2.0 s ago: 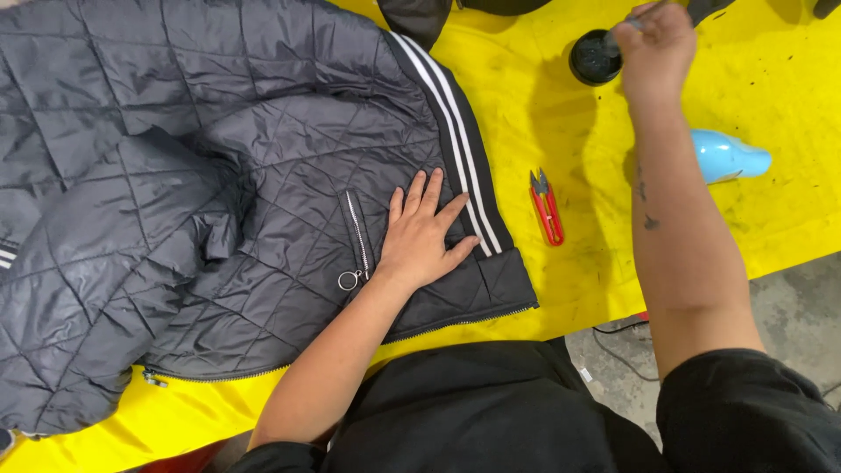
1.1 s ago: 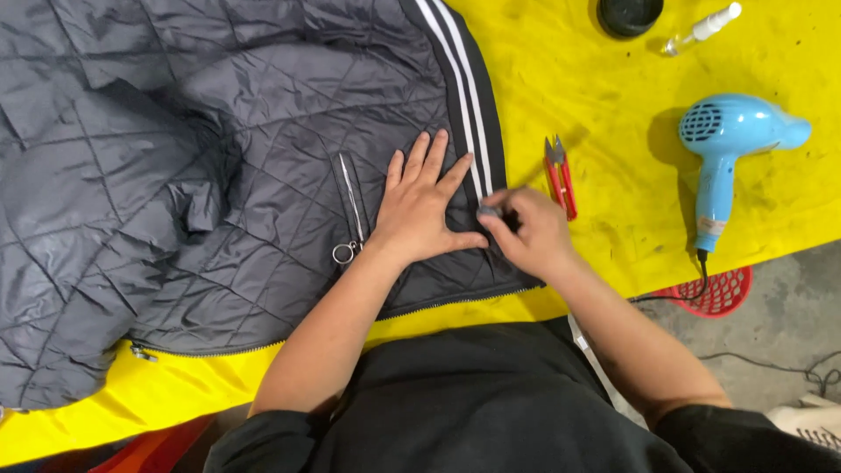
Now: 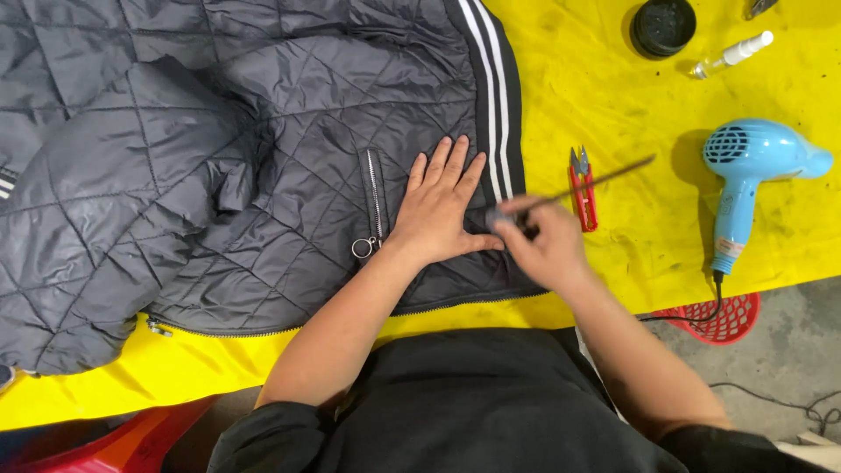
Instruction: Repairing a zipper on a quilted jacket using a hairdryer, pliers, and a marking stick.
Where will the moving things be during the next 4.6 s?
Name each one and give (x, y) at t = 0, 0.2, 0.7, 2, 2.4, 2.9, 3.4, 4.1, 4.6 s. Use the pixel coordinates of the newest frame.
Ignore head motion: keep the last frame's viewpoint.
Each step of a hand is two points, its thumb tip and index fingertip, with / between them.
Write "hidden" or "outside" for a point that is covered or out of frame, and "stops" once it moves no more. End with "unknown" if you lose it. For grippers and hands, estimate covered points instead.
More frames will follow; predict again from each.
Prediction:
thin brown marking stick with gray padded tip: (573, 189) (566, 188) (563, 186) (554, 172) (584, 222) (576, 236) (544, 202) (547, 223) (556, 232)
left hand: (500, 250)/(482, 156) (499, 250)/(485, 158) (495, 249)/(486, 161) (501, 256)/(488, 169) stops
right hand: (494, 220)/(503, 208) (501, 213)/(510, 203) (493, 224)/(504, 213) (487, 181)/(499, 177) (494, 228)/(505, 220) (503, 235)/(506, 226) (499, 211)/(503, 199) (494, 228)/(501, 221) (499, 240)/(506, 235)

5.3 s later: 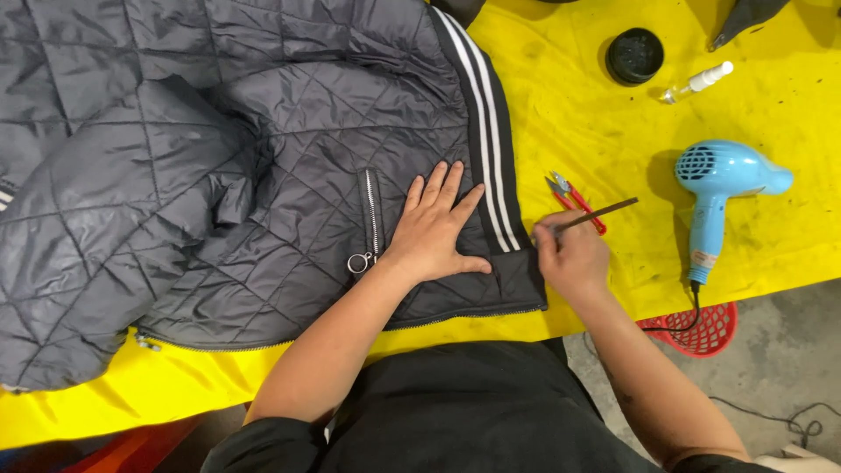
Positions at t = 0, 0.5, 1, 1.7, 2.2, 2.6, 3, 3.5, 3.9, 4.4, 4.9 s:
thin brown marking stick with gray padded tip: (587, 217) (571, 210) (564, 188) (549, 196) (550, 193) (543, 160) (529, 177) (518, 191) (491, 232) (511, 238) (550, 209)
right hand: (532, 233)/(539, 229) (520, 223)/(527, 219) (507, 216)/(522, 206) (495, 219)/(506, 208) (501, 210)/(514, 206) (495, 197)/(508, 189) (487, 206)/(498, 195) (476, 218)/(488, 206) (462, 239)/(471, 232) (469, 229)/(477, 219) (480, 218)/(493, 207)

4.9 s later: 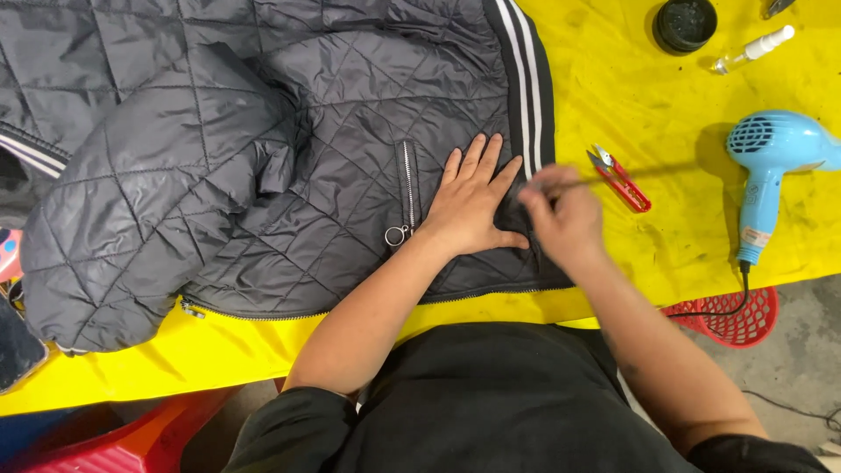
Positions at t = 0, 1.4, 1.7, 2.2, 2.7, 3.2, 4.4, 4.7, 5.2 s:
thin brown marking stick with gray padded tip: (598, 179) (576, 191) (574, 134) (595, 134) (609, 196) (611, 179) (579, 159) (581, 166) (575, 145)
black smartphone: (16, 342) (16, 342) (16, 342) (16, 342) (16, 342) (16, 342) outside outside outside
left hand: (526, 245)/(517, 159) (526, 227)/(510, 154) (528, 228)/(509, 153) (528, 227)/(510, 153) (525, 230)/(511, 156) (529, 234)/(511, 159) outside outside outside
right hand: (523, 189)/(536, 178) (528, 203)/(531, 192) (520, 159)/(528, 148) (524, 173)/(532, 163) (530, 205)/(536, 198) (540, 196)/(548, 191) (511, 193)/(517, 187) (516, 192)/(525, 187) (512, 174)/(526, 166)

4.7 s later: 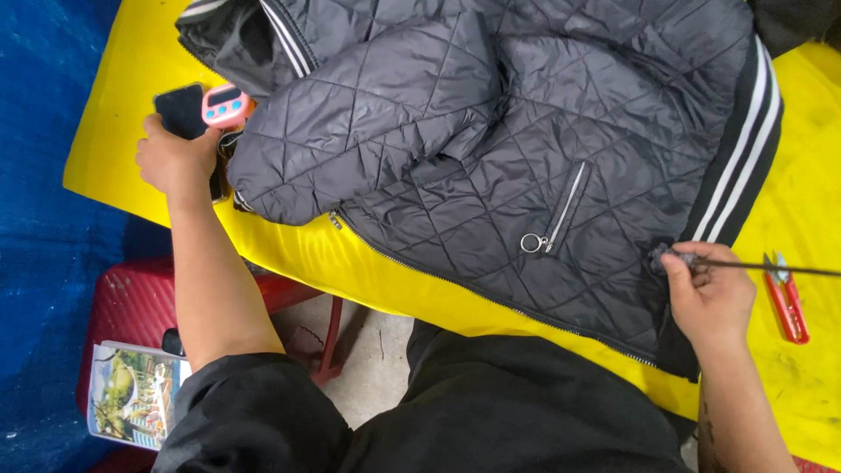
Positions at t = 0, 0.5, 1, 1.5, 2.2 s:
thin brown marking stick with gray padded tip: (756, 265) (759, 242) (772, 237) (818, 233) (784, 244)
black smartphone: (189, 134) (195, 158) stops
left hand: (221, 123)/(156, 118) (181, 135)/(89, 120) (651, 235)/(662, 195) (657, 249)/(686, 213) (657, 253)/(685, 223)
right hand: (665, 256)/(675, 256) (669, 238)/(688, 237) (675, 229)/(683, 229) (696, 226)/(712, 221) (696, 238)/(706, 227)

